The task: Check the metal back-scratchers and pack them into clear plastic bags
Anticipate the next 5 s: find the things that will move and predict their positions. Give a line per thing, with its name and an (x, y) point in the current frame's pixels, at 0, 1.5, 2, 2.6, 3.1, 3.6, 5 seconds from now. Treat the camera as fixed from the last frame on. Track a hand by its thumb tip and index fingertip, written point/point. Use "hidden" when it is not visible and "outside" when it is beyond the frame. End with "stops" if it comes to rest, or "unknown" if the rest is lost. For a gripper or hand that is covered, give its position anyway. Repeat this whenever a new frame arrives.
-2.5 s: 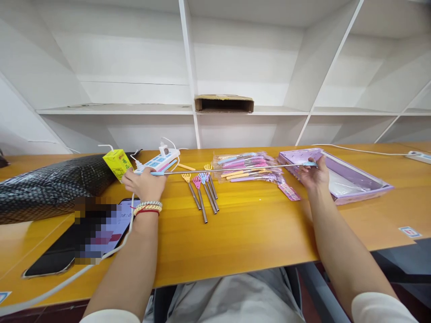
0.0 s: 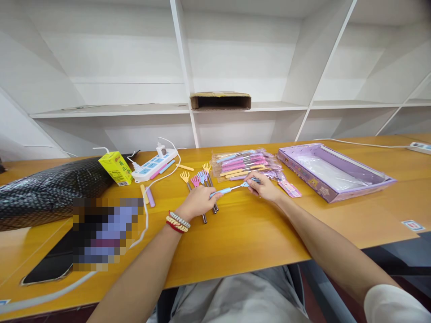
blue telescopic back-scratcher: (236, 188) (217, 184) (213, 185) (213, 183) (213, 183) (206, 173) (245, 182)
clear plastic bag: hidden hidden hidden (334, 172) (243, 189) (224, 193) (201, 170)
left hand: (222, 194)/(213, 202) (218, 189)/(215, 186) (216, 187)/(213, 185) (217, 186)/(214, 184) (216, 180)/(214, 184) (209, 177)/(208, 180) (205, 175)/(200, 166)
right hand: (248, 181)/(247, 183) (259, 175)/(258, 176) (322, 173)/(330, 170) (329, 164)/(330, 163) (237, 175)/(240, 177) (228, 193)/(229, 191) (231, 181)/(236, 182)

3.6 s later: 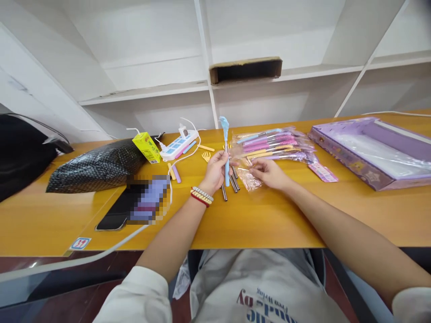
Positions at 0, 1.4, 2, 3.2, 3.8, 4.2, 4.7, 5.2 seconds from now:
blue telescopic back-scratcher: (226, 151) (269, 161) (270, 159) (257, 165) (257, 165) (256, 165) (249, 167) (246, 166)
clear plastic bag: (245, 172) (221, 148) (237, 151) (217, 151) (215, 151) (222, 154) stops
left hand: (230, 154)/(228, 158) (225, 153)/(220, 144) (228, 151)/(226, 145) (223, 149)/(230, 157) (221, 149)/(232, 152) (232, 155)/(237, 158) (241, 161)/(243, 159) (239, 158)/(243, 162)
right hand: (249, 172)/(250, 171) (254, 160)/(258, 161) (254, 162)/(256, 159) (254, 167)/(253, 171) (254, 167)/(252, 170) (254, 167)/(250, 169) (249, 170)/(250, 156) (246, 174)/(249, 157)

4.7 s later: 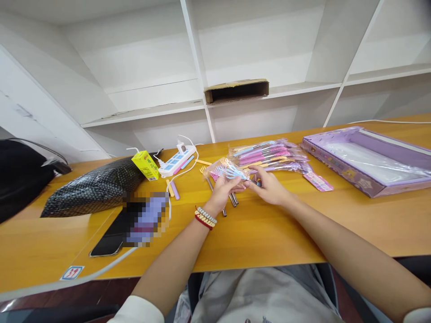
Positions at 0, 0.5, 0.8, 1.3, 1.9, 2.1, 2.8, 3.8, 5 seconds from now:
blue telescopic back-scratcher: (246, 180) (244, 180) (228, 174) (227, 174) (225, 170) (225, 169) (223, 171) (217, 173) (222, 169)
clear plastic bag: (222, 171) (222, 171) (211, 168) (212, 165) (209, 164) (206, 164) (215, 169) (215, 170) (222, 167)
left hand: (238, 175)/(240, 173) (236, 173)/(241, 175) (216, 164)/(225, 166) (239, 175)/(244, 177) (215, 163)/(217, 164) (207, 160)/(211, 162) (223, 168)/(225, 168) (220, 164)/(221, 167) (230, 170)/(228, 170)
right hand: (247, 184)/(247, 169) (244, 188)/(246, 170) (247, 182)/(247, 181) (246, 181)/(245, 181) (251, 177)/(250, 174) (257, 178)/(253, 172) (254, 188)/(252, 181) (247, 187)/(248, 176) (245, 189)/(245, 180)

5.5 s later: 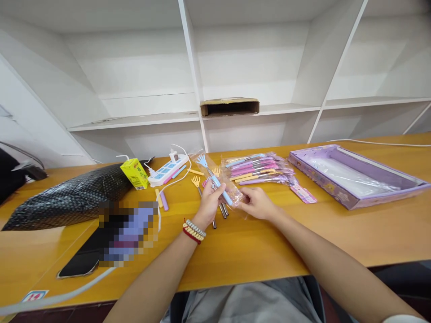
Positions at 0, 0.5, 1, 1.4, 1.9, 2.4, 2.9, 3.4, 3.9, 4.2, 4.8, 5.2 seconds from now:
blue telescopic back-scratcher: (215, 180) (212, 176) (212, 180) (219, 177) (226, 174) (229, 179) (232, 182) (233, 182) (221, 174) (222, 174) (223, 174) (226, 175)
clear plastic bag: (217, 179) (215, 176) (214, 179) (216, 170) (224, 168) (229, 176) (231, 179) (234, 178) (221, 169) (222, 169) (222, 168) (225, 166)
left hand: (227, 185)/(222, 179) (224, 183)/(220, 181) (225, 184)/(222, 181) (230, 186)/(227, 182) (237, 197)/(232, 186) (238, 199)/(238, 193) (240, 196)/(238, 196) (242, 198)/(236, 198) (232, 191)/(227, 190) (232, 192)/(229, 191) (233, 193)/(228, 190) (236, 196)/(233, 193)
right hand: (234, 205)/(240, 201) (236, 205)/(232, 192) (235, 207)/(235, 205) (234, 207)/(234, 206) (235, 200)/(243, 200) (236, 197)/(241, 191) (236, 196)/(246, 206) (237, 198)/(249, 208) (245, 186)/(255, 197) (247, 185)/(253, 197) (245, 185)/(252, 197) (237, 202)/(239, 203)

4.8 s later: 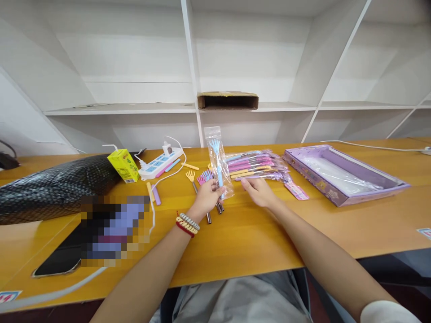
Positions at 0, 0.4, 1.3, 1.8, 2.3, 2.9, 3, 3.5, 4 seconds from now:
blue telescopic back-scratcher: (219, 170) (223, 170) (241, 175) (233, 171) (234, 171) (214, 162) (215, 163) (225, 169) (226, 173)
clear plastic bag: (218, 163) (222, 161) (246, 166) (239, 163) (242, 164) (217, 153) (218, 154) (229, 162) (232, 168)
pink label card: hidden hidden hidden hidden hidden hidden (296, 189) (298, 191) (292, 159)
left hand: (229, 189)/(224, 185) (232, 192)/(229, 189) (229, 198)/(232, 198) (219, 191)/(221, 189) (218, 189)/(222, 185) (208, 181)/(209, 177) (208, 182)/(209, 178) (211, 185)/(213, 180) (213, 187)/(217, 184)
right hand: (242, 181)/(248, 193) (233, 198)/(235, 199) (242, 180)/(240, 179) (264, 169)/(260, 166) (324, 170)/(324, 171) (295, 163)/(295, 162) (286, 180)/(290, 177) (288, 191)/(300, 189) (288, 166)/(295, 172)

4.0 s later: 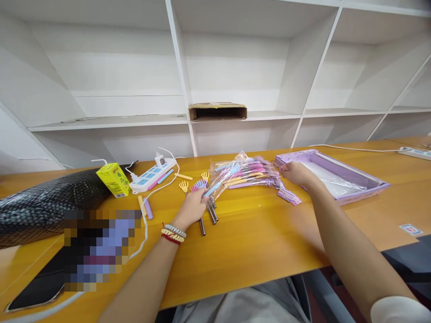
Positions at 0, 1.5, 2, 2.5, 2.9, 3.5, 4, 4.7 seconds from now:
blue telescopic back-scratcher: (220, 182) (226, 190) (221, 189) stops
clear plastic bag: (225, 177) (235, 188) (233, 186) (232, 187) (233, 188) stops
pink label card: (281, 165) (267, 175) (271, 178) (269, 181) (269, 181) (269, 186) (267, 185) (265, 189)
left hand: (207, 197)/(211, 194) (210, 198)/(212, 194) (209, 195)/(207, 188) (208, 192)/(201, 182) stops
right hand: (278, 172)/(285, 177) (262, 178)/(263, 169) (264, 180)/(263, 177) (263, 184)/(265, 180) (263, 184)/(265, 178) (263, 190)/(264, 182) (263, 189)/(264, 182) (260, 183)/(261, 186)

